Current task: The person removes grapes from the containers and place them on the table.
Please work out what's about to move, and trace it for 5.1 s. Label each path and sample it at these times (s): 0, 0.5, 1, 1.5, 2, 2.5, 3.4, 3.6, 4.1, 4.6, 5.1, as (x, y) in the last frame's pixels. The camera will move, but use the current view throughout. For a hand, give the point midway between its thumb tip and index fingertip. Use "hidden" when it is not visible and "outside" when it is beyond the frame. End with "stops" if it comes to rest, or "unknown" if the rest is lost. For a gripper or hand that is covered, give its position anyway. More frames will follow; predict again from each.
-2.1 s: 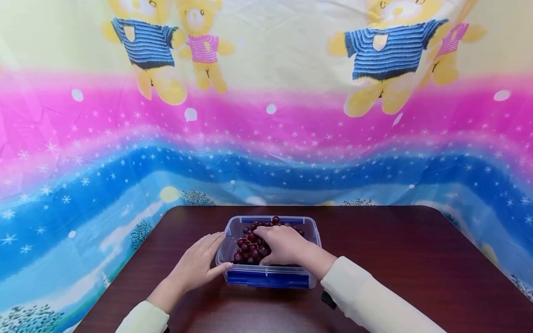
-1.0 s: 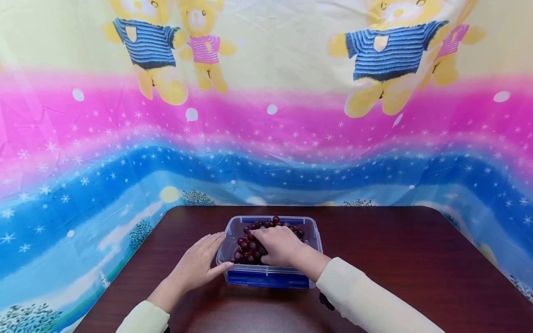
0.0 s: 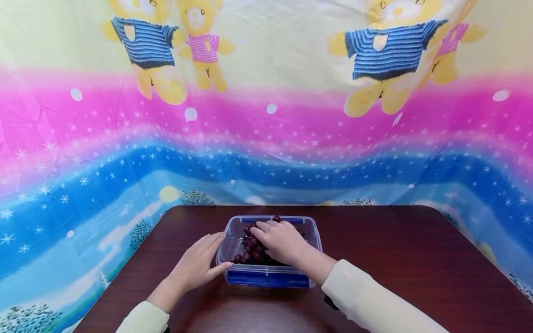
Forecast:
red-purple grape bunch: (267, 242) (269, 240) (272, 235) (275, 232) (279, 226) (287, 216) (317, 193) (325, 193) (339, 200) (345, 207) (345, 214)
right hand: (258, 239) (259, 231) (263, 227) (265, 221) (270, 217) (280, 204) (311, 185) (319, 186) (334, 193) (341, 200) (339, 208)

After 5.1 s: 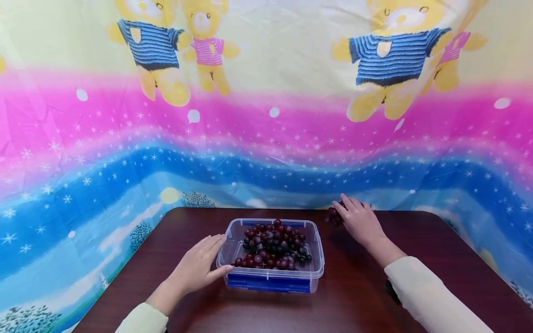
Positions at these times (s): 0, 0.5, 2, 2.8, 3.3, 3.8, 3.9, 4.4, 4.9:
red-purple grape bunch: (346, 218) (348, 224) (349, 228) (351, 230) stops
right hand: (341, 212) (340, 217) (344, 217) (349, 217) (355, 219) stops

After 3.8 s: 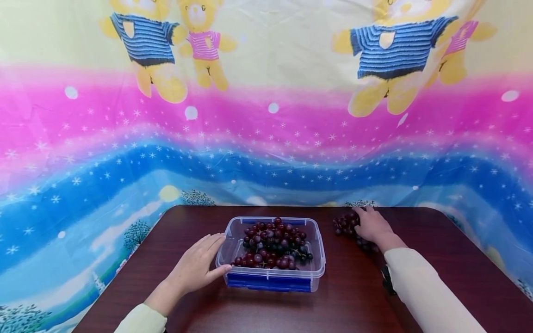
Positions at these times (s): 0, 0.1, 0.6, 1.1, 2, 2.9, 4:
right hand: (359, 218) (359, 218) (360, 217) (360, 216) (350, 209) (313, 211) (273, 235)

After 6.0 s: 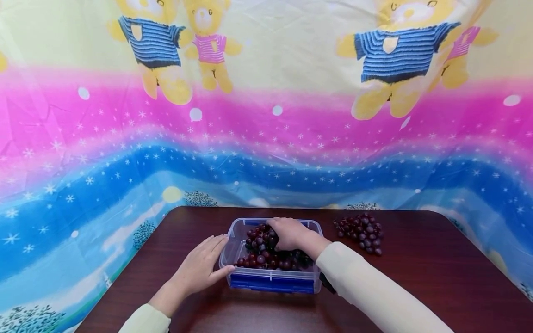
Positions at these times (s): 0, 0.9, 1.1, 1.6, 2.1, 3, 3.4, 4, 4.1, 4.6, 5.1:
red-purple grape bunch: (274, 237) (274, 237) (274, 237) (274, 237) (276, 237) (278, 236) (279, 235) (282, 234) (282, 234) (285, 232) (290, 228)
right hand: (272, 237) (273, 238) (272, 238) (274, 238) (277, 235) (276, 229) (276, 228) (277, 224) (277, 224) (277, 224) (280, 218)

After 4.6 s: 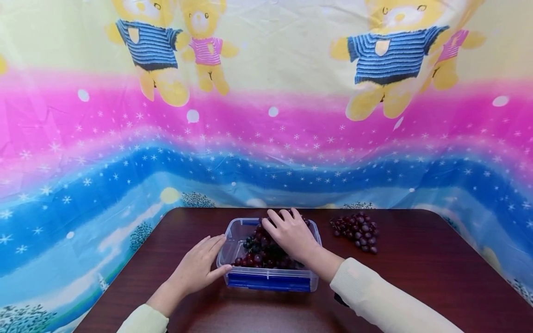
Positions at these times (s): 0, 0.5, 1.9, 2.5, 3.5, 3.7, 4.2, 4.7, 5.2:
red-purple grape bunch: (281, 231) (285, 227) (303, 205) (327, 201) (373, 201) (382, 201) (402, 206) (413, 210) (416, 213)
right hand: (273, 223) (276, 218) (296, 196) (321, 190) (375, 190) (386, 192) (410, 198) (422, 205) (426, 210)

